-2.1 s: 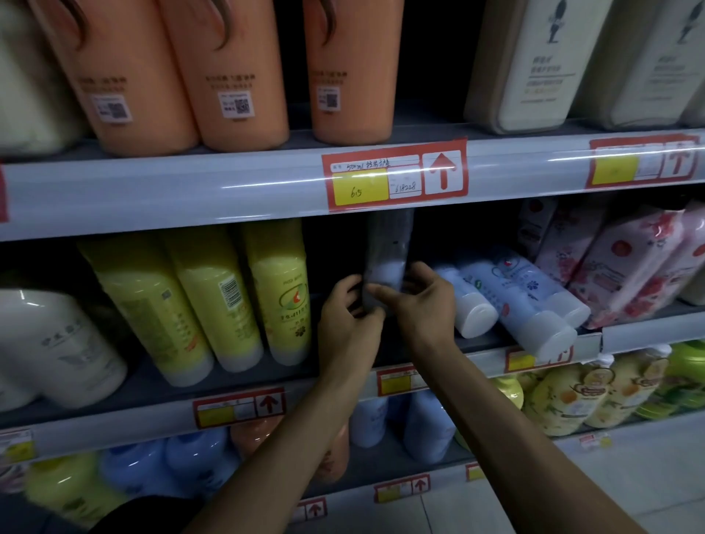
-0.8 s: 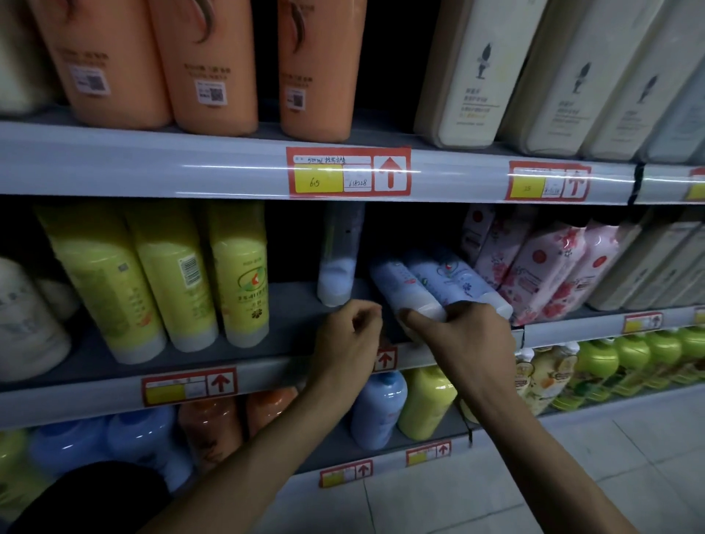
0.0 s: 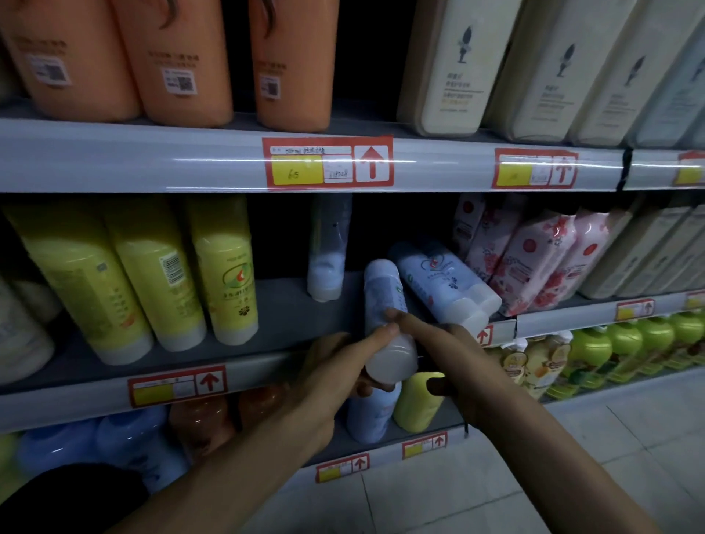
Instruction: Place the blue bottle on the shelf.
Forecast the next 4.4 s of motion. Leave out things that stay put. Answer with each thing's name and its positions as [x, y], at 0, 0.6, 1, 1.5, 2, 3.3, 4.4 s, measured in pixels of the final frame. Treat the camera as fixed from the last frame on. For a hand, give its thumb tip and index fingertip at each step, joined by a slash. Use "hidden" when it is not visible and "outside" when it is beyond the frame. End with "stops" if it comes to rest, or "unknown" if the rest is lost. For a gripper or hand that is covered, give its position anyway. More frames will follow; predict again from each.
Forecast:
light blue bottle: [387, 317] [418, 272] [402, 247] [375, 239] [371, 240] [374, 248] [374, 248]
light blue bottle: [436, 288] [436, 288] [436, 288] [436, 288] [436, 288] [438, 353] [417, 296]
left hand: [400, 321]/[385, 346] [378, 332]/[363, 296] [368, 327]/[366, 283] [373, 307]/[356, 264] [371, 308]/[352, 266] [401, 356]/[407, 368] [373, 341]/[356, 295]
right hand: [388, 314]/[389, 340] [380, 315]/[384, 315] [367, 292]/[388, 286] [351, 270]/[373, 272] [350, 282]/[371, 270] [432, 363]/[425, 372] [379, 335]/[393, 315]

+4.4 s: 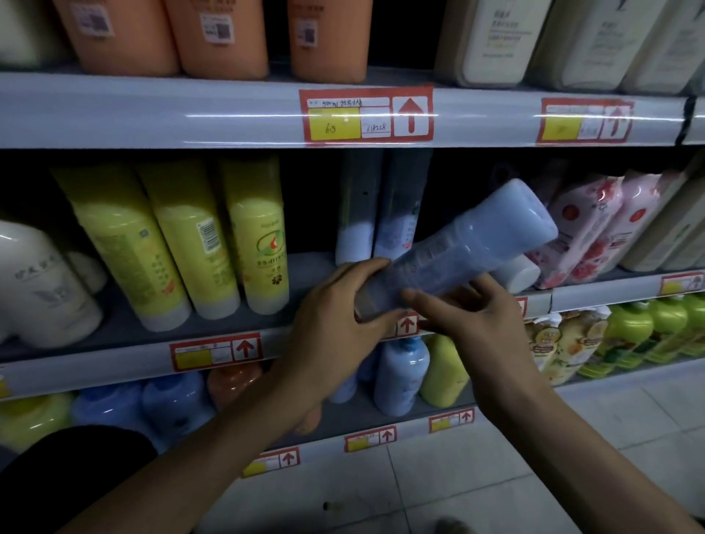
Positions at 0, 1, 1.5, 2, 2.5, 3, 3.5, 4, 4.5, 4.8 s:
light blue bottle: [457, 253] [378, 226] [373, 228] stops
light blue bottle: [509, 269] [509, 269] [509, 269] [509, 269] [493, 253] [492, 249] [463, 283] [456, 295] [512, 316] [539, 266]
left hand: [407, 305]/[388, 260] [366, 275]/[355, 248] [365, 280]/[350, 253] [359, 305]/[354, 272] [378, 316]/[382, 274] [422, 331]/[430, 300] [458, 311]/[464, 322] [469, 326]/[457, 326] [478, 363]/[466, 322] [463, 321]/[454, 266]
right hand: [413, 298]/[427, 279] [355, 261]/[372, 236] [369, 270]/[391, 233] [488, 280]/[495, 247] [503, 291]/[528, 269] [493, 264]/[516, 280] [475, 311]/[480, 331] [477, 356]/[468, 364] [475, 340]/[469, 338] [481, 305]/[488, 291]

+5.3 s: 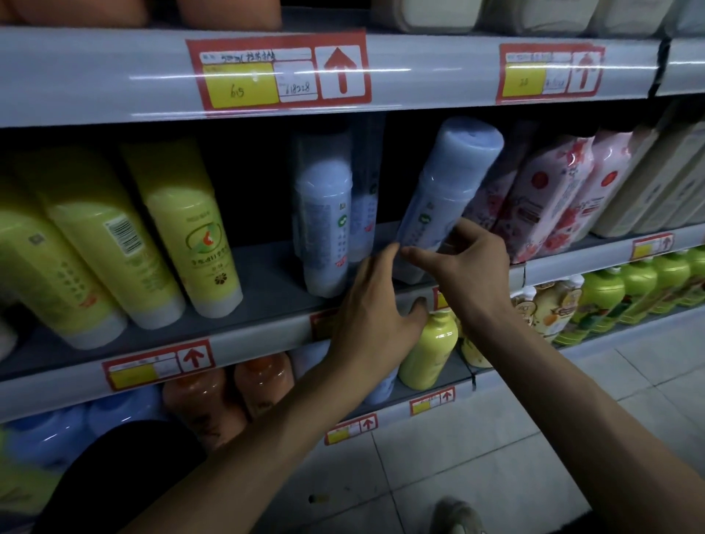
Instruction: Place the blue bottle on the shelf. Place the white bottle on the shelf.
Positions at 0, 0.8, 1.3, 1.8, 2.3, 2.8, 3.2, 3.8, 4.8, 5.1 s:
light blue bottle: [444, 200] [420, 201] [424, 205] [424, 205] [424, 205] hidden hidden hidden hidden hidden
left hand: [422, 302]/[397, 244] [413, 292]/[391, 245] [382, 315]/[381, 261] [283, 389]/[282, 313] [131, 533]/[100, 416] outside outside outside outside outside
right hand: [403, 253]/[419, 233] [398, 255]/[420, 222] [412, 291]/[437, 230] [333, 408]/[354, 313] [211, 474]/[228, 333] outside outside outside outside outside

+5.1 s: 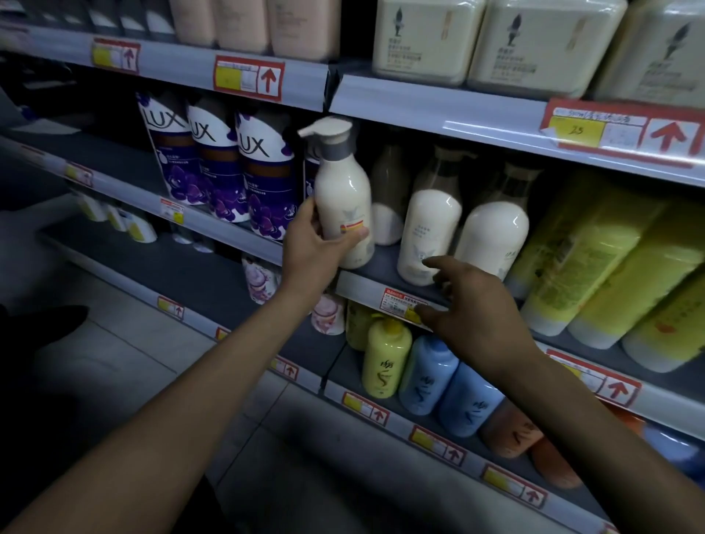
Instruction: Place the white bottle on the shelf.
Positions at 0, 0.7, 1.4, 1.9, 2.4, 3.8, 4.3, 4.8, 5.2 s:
white pump bottle with striped sticker: [343, 200] [356, 265] hidden hidden hidden [474, 304] stops
left hand: [362, 235]/[332, 203] [357, 300]/[348, 266] unknown
right hand: [417, 308]/[425, 256] [335, 326]/[360, 273] unknown

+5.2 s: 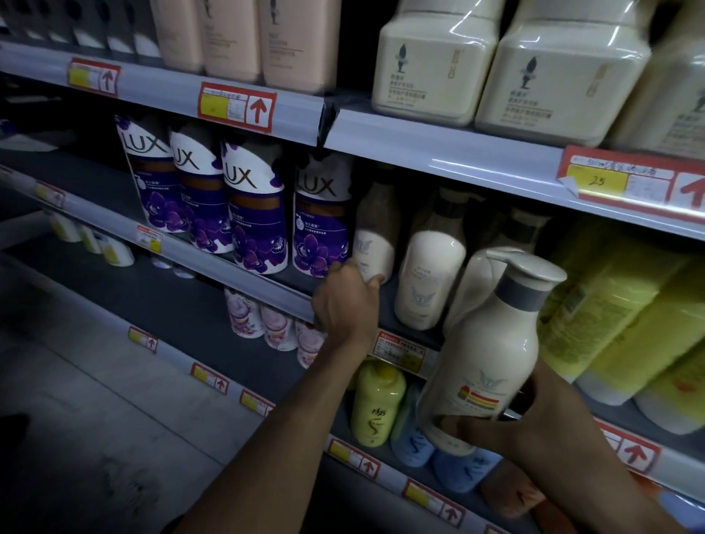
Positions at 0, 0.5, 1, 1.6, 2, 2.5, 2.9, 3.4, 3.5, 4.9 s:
white pump bottle with striped sticker: [485, 358] [493, 358] [485, 360] [480, 354] [409, 316] [358, 254] [333, 246] [305, 264] [310, 266] [360, 239]
left hand: [378, 272]/[357, 268] [383, 269]/[361, 266] [379, 270]/[362, 269] [382, 277]/[365, 267] [335, 299]/[346, 288] [325, 276]/[328, 255] [352, 283]/[336, 254] [292, 241]/[326, 257] [296, 245]/[331, 262] [356, 270]/[341, 237]
right hand: [449, 439]/[471, 359] [457, 440]/[479, 359] [444, 439]/[471, 360] [439, 427]/[466, 351] [383, 387]/[406, 324] [330, 308]/[375, 264] [320, 289]/[356, 253] [302, 328]/[336, 287] [299, 336]/[331, 288] [341, 288]/[371, 255]

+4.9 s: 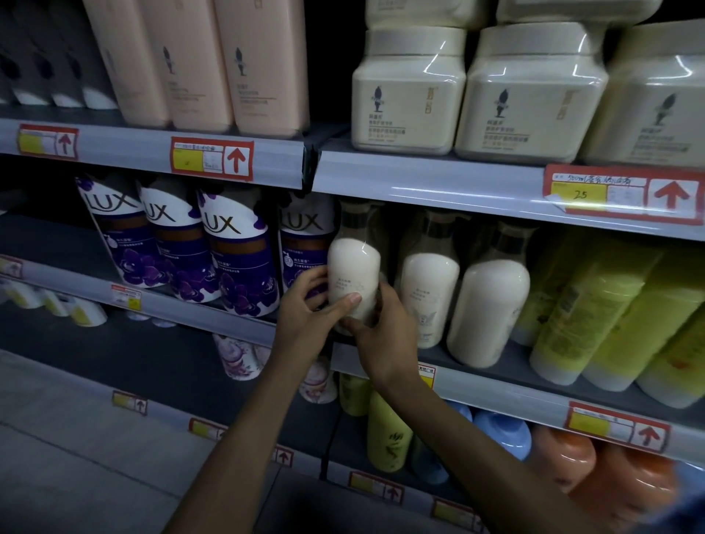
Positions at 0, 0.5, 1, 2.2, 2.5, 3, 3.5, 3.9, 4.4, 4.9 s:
white pump bottle: [426, 286] [426, 286] [426, 286] [426, 286] [432, 282] [431, 282] [439, 311] [508, 345] [549, 368] [562, 355]
white pump bottle: [489, 303] [489, 303] [489, 303] [534, 308] [520, 293] [549, 310] [577, 321] stops
white pump bottle: hidden hidden hidden hidden hidden hidden [497, 299] [497, 299] [439, 271] [438, 269]
left hand: [354, 301]/[333, 268] [352, 301]/[331, 273] [344, 311]/[330, 278] [420, 343]/[390, 305] [448, 314]/[409, 293] [456, 310]/[411, 297] [468, 359]/[427, 320] [468, 344]/[470, 358] [427, 305]/[406, 294] [434, 289]/[397, 294]
right hand: [342, 320]/[366, 282] [348, 316]/[376, 285] [353, 318]/[373, 302] [470, 328]/[526, 316] [466, 315]/[515, 318] [495, 336]/[547, 324] [455, 388]/[467, 332] [457, 409]/[493, 344] [507, 440]/[535, 361] [516, 428]/[547, 358]

